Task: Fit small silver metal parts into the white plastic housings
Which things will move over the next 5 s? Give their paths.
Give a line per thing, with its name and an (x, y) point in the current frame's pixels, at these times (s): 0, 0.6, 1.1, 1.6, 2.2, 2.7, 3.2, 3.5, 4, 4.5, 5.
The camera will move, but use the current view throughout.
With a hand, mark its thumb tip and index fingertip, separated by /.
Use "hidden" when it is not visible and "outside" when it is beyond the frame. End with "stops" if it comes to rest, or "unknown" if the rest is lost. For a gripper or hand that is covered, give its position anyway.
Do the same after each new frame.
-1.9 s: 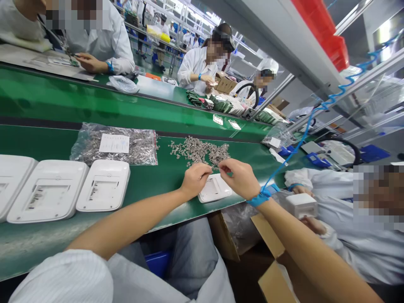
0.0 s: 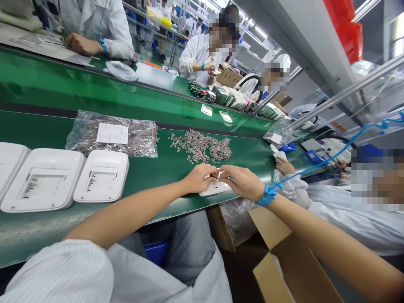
left hand: (214, 179)/(219, 178) (216, 185)/(220, 180) (210, 166)/(213, 168) (204, 161)/(204, 159) (214, 170)/(214, 166) (208, 162)/(211, 162) (214, 173)/(213, 171) (208, 172)/(205, 172) (208, 169)/(203, 172) (207, 169)/(202, 173) (208, 174)/(203, 173)
right hand: (223, 178)/(218, 174) (223, 185)/(218, 186) (223, 187)/(216, 185) (219, 170)/(217, 171) (216, 163)/(215, 165) (215, 164)/(211, 159) (222, 175)/(220, 176) (221, 174)/(219, 175) (214, 174)/(211, 175) (211, 175)/(212, 174) (211, 176)/(213, 170)

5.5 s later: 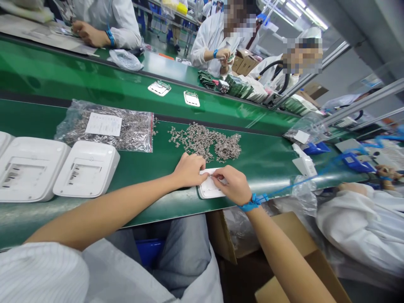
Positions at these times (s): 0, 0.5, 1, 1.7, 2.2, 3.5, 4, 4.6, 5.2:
white plastic housing: (214, 183) (213, 183) (215, 185) (122, 190) hidden (98, 160) stops
left hand: (207, 174)/(201, 172) (208, 175)/(202, 172) (207, 175)/(201, 172) (101, 193)/(82, 182) unknown
right hand: (215, 176)/(214, 177) (214, 177)/(212, 180) (236, 167)/(238, 166) (209, 166)/(207, 161) (194, 149)/(191, 152) (200, 151)/(202, 148) (201, 149)/(200, 148) (199, 151)/(198, 148) (198, 153)/(200, 152)

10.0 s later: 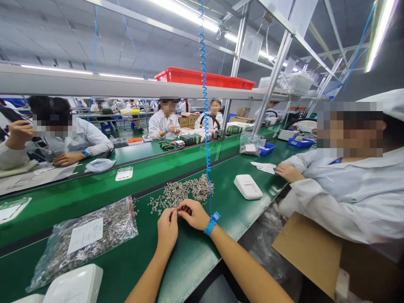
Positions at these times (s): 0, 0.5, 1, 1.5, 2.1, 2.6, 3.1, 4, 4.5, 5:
white plastic housing: (248, 187) (248, 187) (250, 196) (231, 209) (207, 226) (201, 232) (203, 232) (199, 232) (199, 231) (189, 280)
left hand: (175, 211)/(178, 213) (175, 219)/(179, 221) (197, 233)/(195, 221) (194, 228)/(189, 218) (194, 230)/(194, 223) (188, 220)/(187, 222) (186, 221)/(186, 221) (189, 226)/(187, 223) (188, 226)/(186, 224) (166, 280)/(166, 279)
right hand: (179, 213)/(177, 212) (178, 220)/(179, 221) (220, 180)/(225, 183) unknown

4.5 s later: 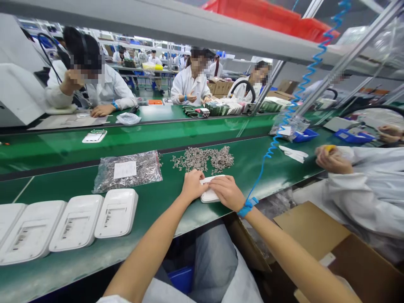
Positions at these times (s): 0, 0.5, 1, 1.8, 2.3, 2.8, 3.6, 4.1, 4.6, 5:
white plastic housing: (213, 189) (202, 216) (161, 219) (171, 214) outside (231, 272) (151, 218) (144, 214) (110, 213) (109, 211)
small silver metal part: hidden hidden hidden hidden hidden (214, 180) (214, 180) (212, 178) (209, 175) (207, 173)
left hand: (205, 183)/(203, 180) (184, 211)/(185, 210) (146, 225)/(143, 223) (161, 239)/(164, 244) outside (187, 275)/(181, 286) (136, 229)/(127, 222) (129, 228)/(114, 223) (108, 216)/(92, 211) (205, 178)/(206, 166)
right hand: (214, 188)/(208, 187) (224, 189)/(219, 188) (215, 176)/(214, 177) (215, 176)/(215, 178) (216, 176)/(215, 178) (217, 178)/(216, 181) (216, 179)/(217, 182) unknown

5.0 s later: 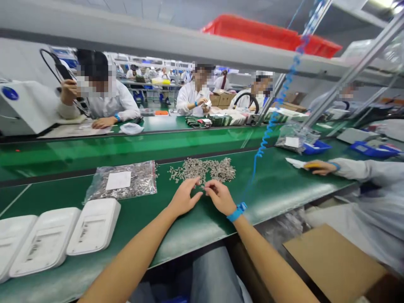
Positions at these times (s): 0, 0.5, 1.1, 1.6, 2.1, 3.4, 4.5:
small silver metal part: (203, 187) (197, 182) (197, 183) stops
left hand: (201, 192)/(203, 179) (194, 183)/(196, 182) (194, 185)/(196, 183) (194, 184)/(196, 183) (195, 187)/(197, 188) (195, 184)/(196, 185) (197, 187)/(195, 186)
right hand: (204, 187)/(205, 188) (199, 181)/(200, 181) (198, 184)/(199, 184) (199, 183)/(200, 183) (199, 185)/(200, 186) (196, 185)/(198, 183) (199, 187)/(201, 185)

